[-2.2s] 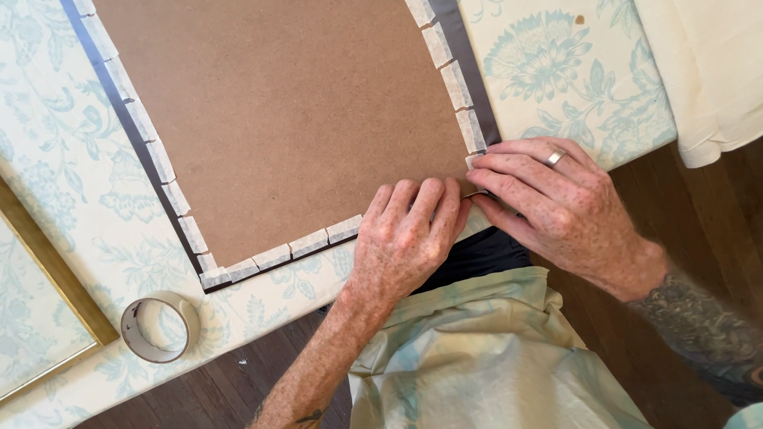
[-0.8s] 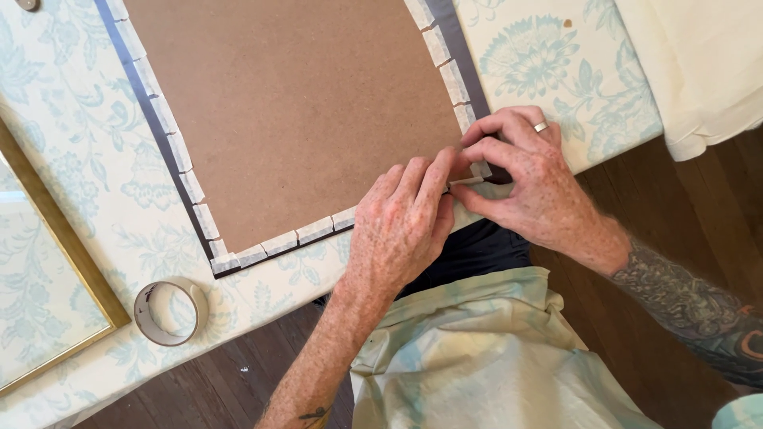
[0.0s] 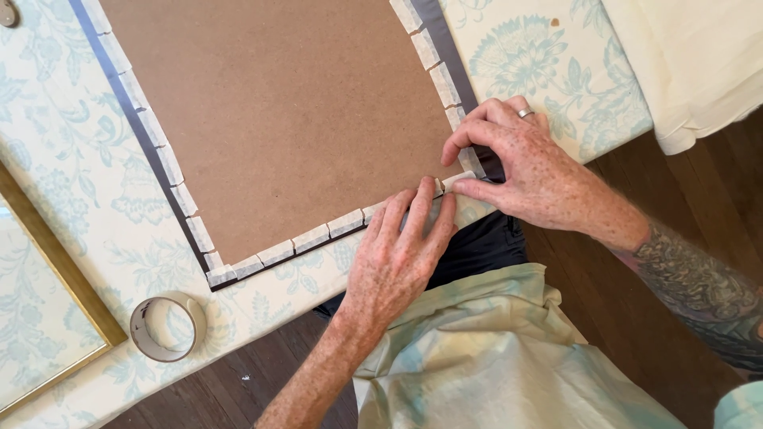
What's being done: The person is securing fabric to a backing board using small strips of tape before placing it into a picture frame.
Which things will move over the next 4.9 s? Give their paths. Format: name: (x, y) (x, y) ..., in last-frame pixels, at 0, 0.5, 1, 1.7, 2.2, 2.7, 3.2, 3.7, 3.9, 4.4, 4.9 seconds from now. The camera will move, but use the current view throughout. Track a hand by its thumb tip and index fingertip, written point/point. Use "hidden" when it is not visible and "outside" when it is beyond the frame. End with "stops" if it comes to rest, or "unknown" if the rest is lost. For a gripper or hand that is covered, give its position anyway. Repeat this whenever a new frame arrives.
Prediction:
brown backing board wrapped in dark fabric: (281, 107) (285, 105) (288, 111) (288, 108) (288, 107) (287, 112) (286, 108) (287, 109) (290, 111) (288, 121) (292, 119)
small strip of masking tape: (459, 180) (458, 180) (460, 182) (457, 191) (475, 188) (463, 189) (462, 181) (457, 180) stops
left hand: (453, 217)/(448, 196) (453, 215)/(451, 191) (451, 208)/(445, 189) (436, 209)/(441, 169) (454, 190)/(446, 193) (438, 192)/(439, 192) (449, 183)/(438, 173) (447, 180)/(432, 177) (446, 183)/(432, 182) (435, 180)/(435, 188) (436, 180)/(431, 188)
right hand: (454, 190)/(450, 167) (463, 182)/(458, 164) (475, 204)/(474, 193) (452, 202)/(445, 198) (466, 196)/(466, 177) (456, 189)/(468, 173) (457, 186)/(471, 172) stops

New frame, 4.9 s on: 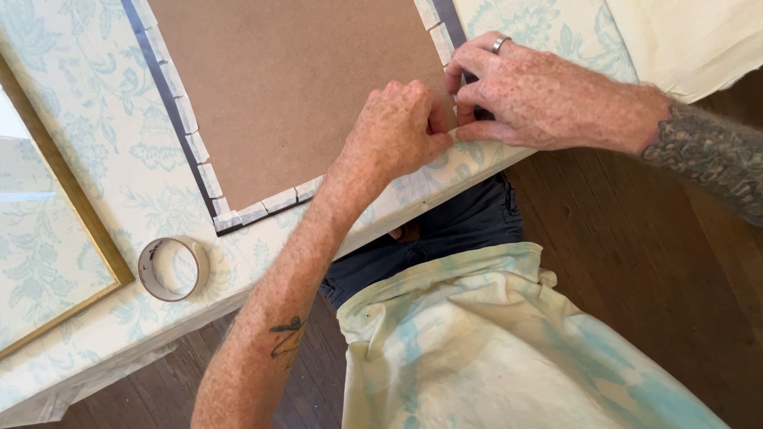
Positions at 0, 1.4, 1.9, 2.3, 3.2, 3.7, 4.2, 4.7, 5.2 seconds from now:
brown backing board wrapped in dark fabric: (305, 66) (307, 85) (312, 86) (312, 82) (315, 64) (317, 56) (308, 70) (305, 71) (305, 75)
left hand: (439, 136)/(433, 143) (435, 139)/(430, 133) (444, 148)/(441, 134) (448, 147)/(429, 131) (476, 151)/(418, 119) (463, 162)/(453, 117) (448, 192)/(439, 132) (457, 195)/(441, 128) (463, 195)/(441, 129)
right hand: (460, 140)/(474, 121) (457, 134)/(479, 120) (455, 134)/(475, 123) (469, 138)/(472, 98) (465, 142)/(476, 98) (465, 140)/(477, 95) (477, 152)/(467, 126) (464, 155)/(467, 134) (475, 137)/(482, 134)

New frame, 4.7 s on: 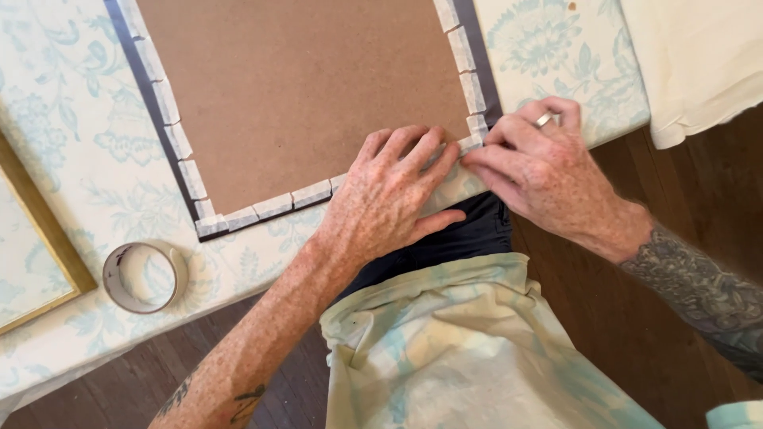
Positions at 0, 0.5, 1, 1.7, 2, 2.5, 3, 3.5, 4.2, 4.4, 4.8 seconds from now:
brown backing board wrapped in dark fabric: (308, 72) (307, 76) (307, 71) (302, 64) (293, 18) outside outside outside outside hidden hidden
left hand: (461, 215)/(452, 146) (468, 216)/(452, 146) (452, 206)/(442, 138) (462, 225)/(449, 159) (393, 188)/(356, 113) (223, 204)/(168, 176) (175, 194)/(154, 183) (136, 170)/(121, 166) outside unknown
right hand: (469, 172)/(474, 152) (483, 155)/(491, 154) (462, 174)/(463, 163) (496, 172)/(489, 160) (531, 139)/(530, 87) (535, 145)/(525, 93) (543, 140)/(531, 99) (532, 129)/(525, 83) outside unknown

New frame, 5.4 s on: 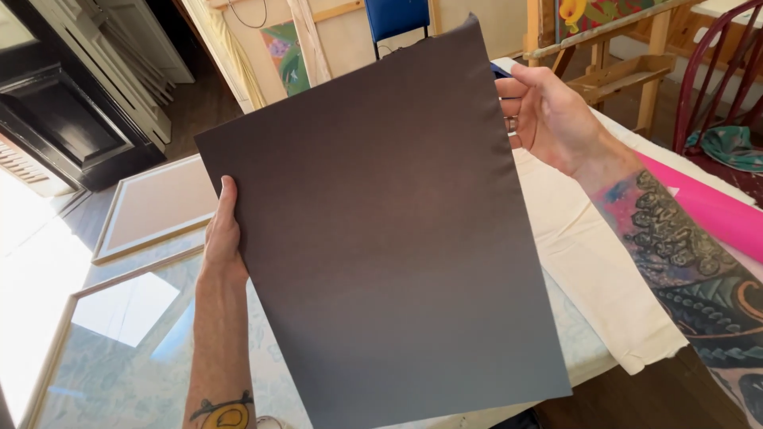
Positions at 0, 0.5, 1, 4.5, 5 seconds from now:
brown backing board wrapped in dark fabric: (387, 238) (370, 220) (360, 206) hidden (381, 195)
left hand: (227, 174)/(254, 183) (206, 162)/(237, 167) (188, 176)/(220, 168) unknown
right hand: (514, 70)/(470, 98) (488, 47)/(473, 47) (489, 56)/(500, 43) unknown

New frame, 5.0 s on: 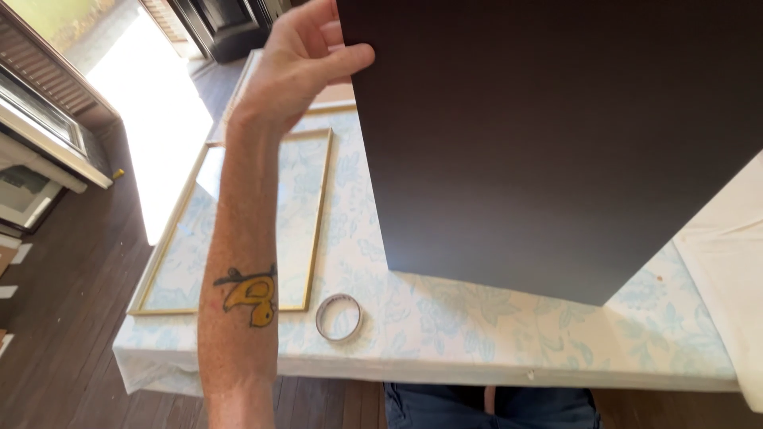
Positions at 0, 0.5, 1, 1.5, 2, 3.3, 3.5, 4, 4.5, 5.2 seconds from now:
brown backing board wrapped in dark fabric: (536, 119) (534, 154) (492, 244) (490, 227) (488, 234) stops
nearly empty masking tape roll: (340, 317) (340, 317) (340, 317) (341, 316) (341, 316) (408, 348) (416, 350) (419, 345) (361, 347) (365, 316)
small strip of masking tape: hidden hidden hidden hidden hidden (445, 361) (458, 355) (464, 347) (527, 361) (623, 381)
left hand: (375, 53)/(379, 9) (363, 139)/(365, 128) (352, 304)/(384, 292) (382, 317)/(405, 291) (355, 335)/(359, 316) (428, 368)/(439, 340) (440, 366)/(449, 353) (446, 347)/(449, 350) (383, 333)/(391, 334) (534, 358)/(534, 349)

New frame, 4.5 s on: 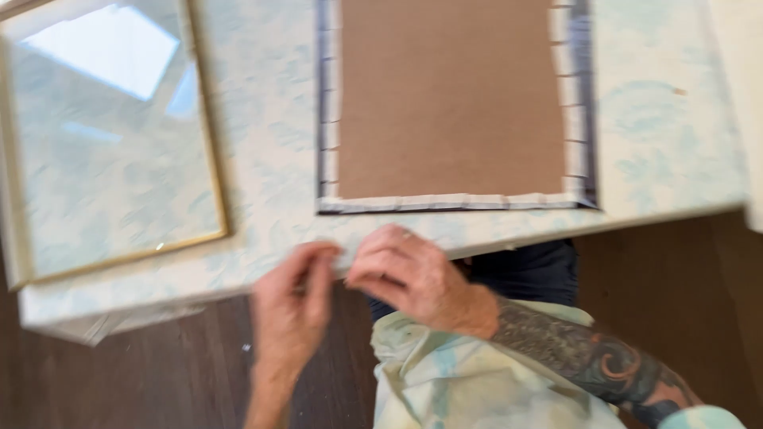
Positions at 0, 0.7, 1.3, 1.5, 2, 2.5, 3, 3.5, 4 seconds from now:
brown backing board wrapped in dark fabric: (451, 72) (451, 72) (449, 78) (444, 80) (442, 83) stops
nearly empty masking tape roll: (304, 281) (300, 238) stops
small strip of masking tape: (511, 247) (626, 244) (666, 168) (655, 160) (647, 160) (637, 157) (624, 163) (622, 175) (607, 179)
left hand: (327, 258)/(338, 255) (519, 241)/(520, 233) (597, 203)/(601, 195) (597, 205)/(598, 194) (597, 205)/(598, 197) (592, 199)/(584, 198) (588, 206)/(578, 202) (585, 205)/(586, 204) (586, 215)/(589, 200)
right hand: (355, 286)/(350, 275) (626, 260)/(642, 250) (608, 219)/(671, 176) (604, 208)/(661, 167) (602, 204)/(653, 167) (601, 206)/(645, 166) (602, 205)/(632, 168) (597, 208)/(629, 173) (598, 210)/(615, 183)

